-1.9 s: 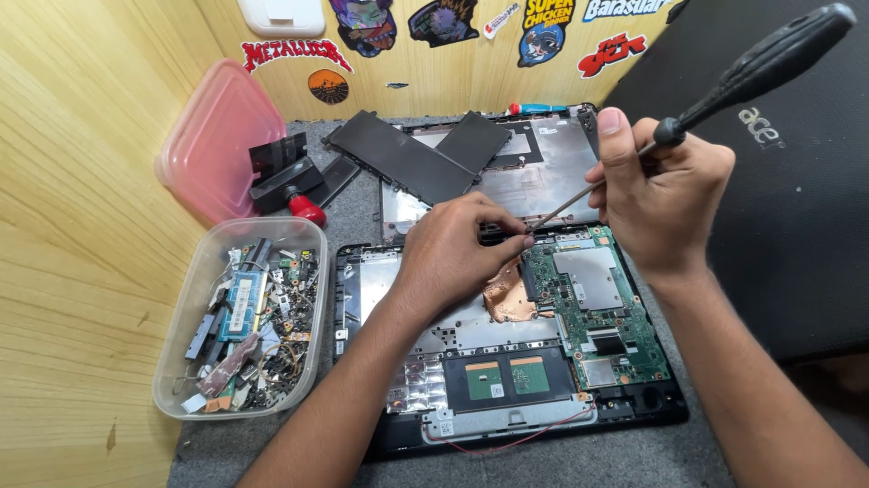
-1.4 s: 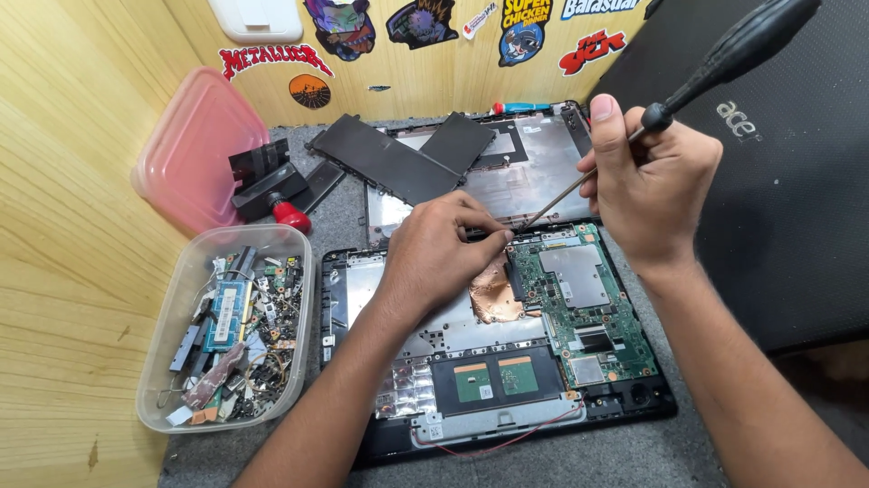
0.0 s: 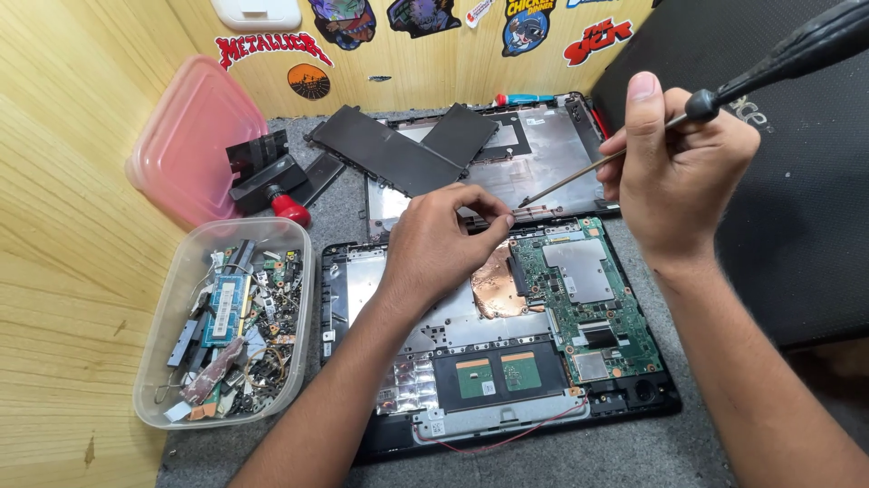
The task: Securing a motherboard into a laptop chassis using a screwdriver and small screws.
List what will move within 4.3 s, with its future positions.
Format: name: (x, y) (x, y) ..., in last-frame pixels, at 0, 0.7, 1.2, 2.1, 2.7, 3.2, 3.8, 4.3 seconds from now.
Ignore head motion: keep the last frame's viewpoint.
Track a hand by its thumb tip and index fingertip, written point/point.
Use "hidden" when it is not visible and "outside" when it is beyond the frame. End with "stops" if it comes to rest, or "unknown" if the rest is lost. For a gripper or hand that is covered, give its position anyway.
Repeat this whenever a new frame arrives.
long black-handled screwdriver: (702, 106) (691, 106) (723, 98) (700, 116) (691, 116) (678, 105) (636, 127) (645, 126)
tiny dark screw: (524, 202) (521, 212) (528, 199) (506, 192) (507, 195) (536, 224) (525, 230) (529, 224)
left hand: (507, 220)/(509, 223) (509, 224)/(517, 221) (509, 212)/(516, 214) (498, 192)/(507, 204) (498, 195)/(509, 201) (528, 260)/(519, 189) (526, 264)/(526, 198) (524, 248)/(524, 225)
right hand: (645, 75)/(610, 149) (633, 78)/(603, 153) (662, 66)/(619, 143) (638, 80)/(601, 149) (619, 84)/(592, 153) (625, 82)/(602, 161) (578, 108)/(572, 179) (586, 108)/(576, 175)

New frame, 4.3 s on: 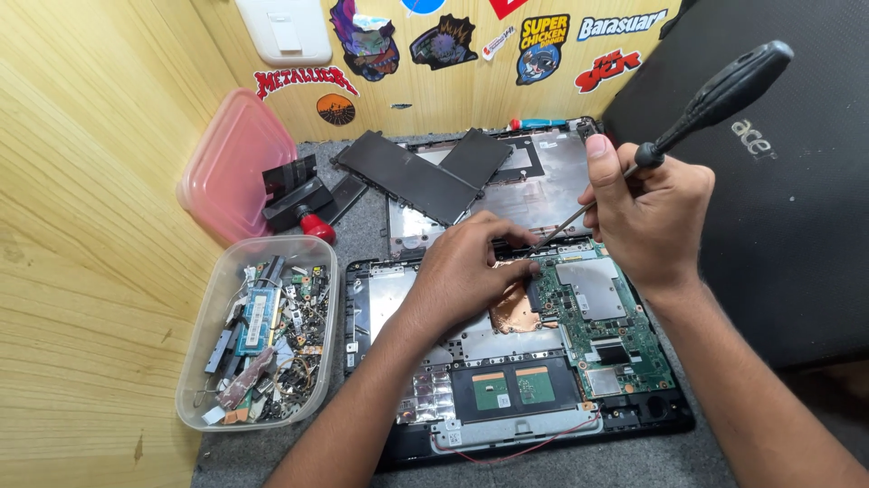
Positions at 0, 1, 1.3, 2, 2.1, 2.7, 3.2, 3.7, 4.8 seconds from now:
long black-handled screwdriver: (649, 155) (670, 156) (662, 159) (644, 158) (639, 159) (632, 168) (704, 142) (753, 133) (758, 144)
tiny dark screw: (540, 244) (532, 251) (530, 252) (527, 256) (527, 257) (536, 241) (544, 228) (562, 215) (554, 213)
left hand: (536, 266)/(536, 245) (533, 261)/(528, 257) (536, 260)/(528, 257) (513, 248)/(525, 233) (513, 249)/(527, 234) (665, 97)/(685, 31) (535, 225)/(556, 214) (547, 227)/(550, 228) (553, 219)/(549, 219)
right hand: (593, 138)/(585, 199) (612, 134)/(597, 198) (605, 137)/(592, 202) (587, 142)/(582, 202) (584, 143)/(581, 202) (581, 179)/(581, 231) (648, 109)/(619, 171) (688, 99)/(649, 167) (695, 105)/(651, 171)

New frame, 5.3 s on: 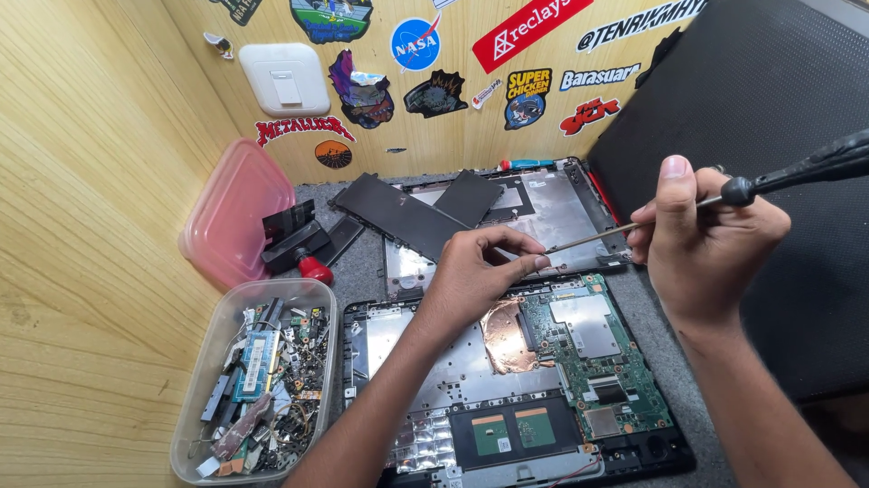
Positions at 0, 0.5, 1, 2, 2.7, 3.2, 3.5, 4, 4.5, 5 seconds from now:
long black-handled screwdriver: (737, 191) (753, 189) (702, 170) (681, 182) (694, 154) (689, 148) (685, 151) (679, 157) (693, 157) (676, 152)
tiny dark screw: (546, 252) (582, 263) (606, 264) (598, 271) hidden hidden hidden hidden hidden hidden
left hand: (547, 260)/(543, 261) (563, 280)/(554, 235) (582, 329)/(586, 305) (585, 327)/(588, 300) (681, 166)/(688, 87) (740, 134)/(761, 59) (752, 149)/(808, 110) (745, 126)/(759, 94) (751, 127)/(770, 110) (740, 120)/(763, 108)
right hand: (678, 156)/(638, 213) (691, 159)/(670, 220) (656, 158)/(651, 222) (637, 169)/(636, 226) (635, 196)/(658, 241) (666, 174)/(698, 200) (701, 193)/(705, 195) (673, 171)/(689, 160) (691, 186)/(708, 202) (680, 193)/(668, 188)

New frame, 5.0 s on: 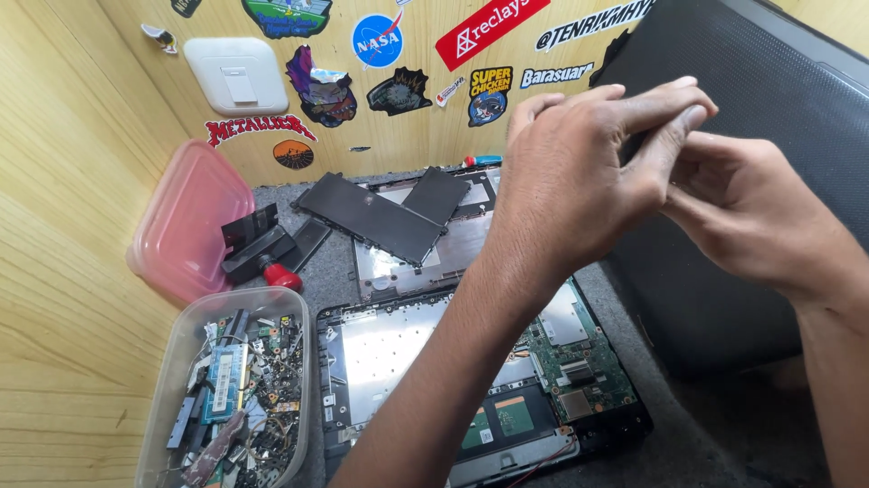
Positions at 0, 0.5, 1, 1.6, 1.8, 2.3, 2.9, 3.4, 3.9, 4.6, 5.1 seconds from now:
long black-handled screwdriver: (633, 149) (641, 147) (637, 149) (636, 153) (636, 154) (637, 152) (710, 160) (783, 168) (706, 182) (754, 212) (733, 215)
tiny dark screw: hidden hidden hidden hidden hidden hidden hidden (569, 241) (559, 239) (545, 238) (525, 236)
left hand: (691, 121)/(709, 109) (700, 126)/(722, 116) (703, 128)/(717, 113) (688, 128)/(711, 117) (691, 129)/(715, 121) (691, 125)/(719, 126) (695, 130)/(725, 122) (547, 246)/(556, 213) (475, 245)/(480, 240) (529, 253)/(524, 256) (514, 236)/(521, 241)
right hand: (636, 187)/(626, 182) (635, 178)/(642, 193) (624, 199)/(623, 162) (635, 187)/(655, 192) (625, 183)/(629, 159) (636, 177)/(651, 186) (621, 195)/(620, 172) (803, 130)/(804, 137) (690, 163)/(681, 167) (781, 180)/(790, 190) (774, 186)/(767, 189)

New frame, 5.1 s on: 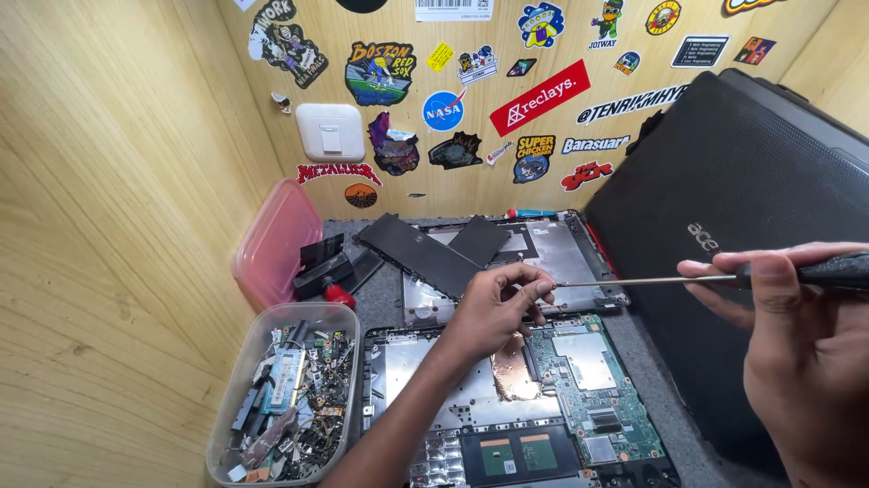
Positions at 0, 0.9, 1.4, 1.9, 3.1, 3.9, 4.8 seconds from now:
long black-handled screwdriver: (741, 277) (731, 268) (631, 259) (610, 258) hidden hidden hidden
tiny dark screw: (558, 285) (560, 288) (536, 321) (523, 325) hidden hidden hidden
left hand: (548, 284)/(554, 290) (550, 287)/(557, 277) (543, 355)/(537, 295) (534, 360)/(537, 300) (654, 200)/(678, 191) (663, 215)/(694, 197) (644, 232)/(678, 218)
right hand: (774, 254)/(772, 257) (763, 239)/(755, 245) (629, 238)/(636, 242) (602, 243)/(611, 242) (586, 253)/(608, 246) (586, 263)/(604, 250) (591, 266)/(584, 234)

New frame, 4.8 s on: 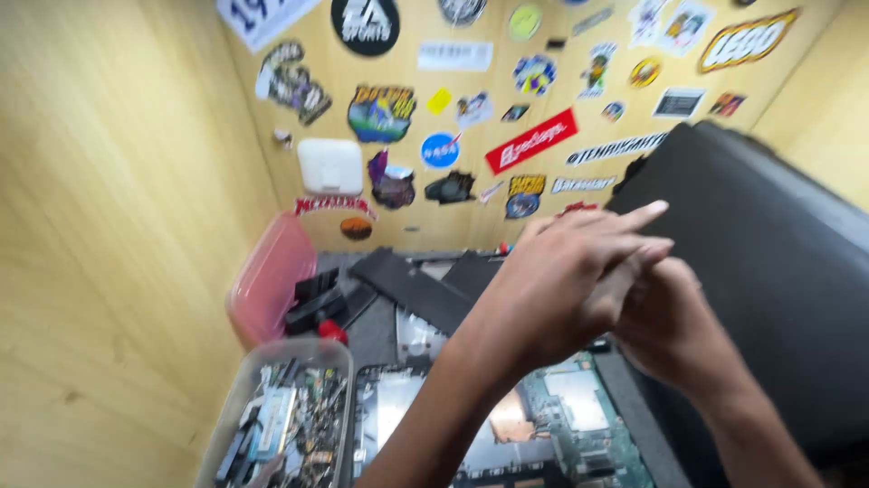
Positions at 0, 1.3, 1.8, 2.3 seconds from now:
left hand: (639, 260)/(670, 246) (637, 235)/(657, 208) (662, 248)/(692, 240) (590, 259)/(595, 232)
right hand: (584, 289)/(577, 258) (583, 284)/(577, 260) (636, 230)/(605, 198) (624, 292)/(608, 300)

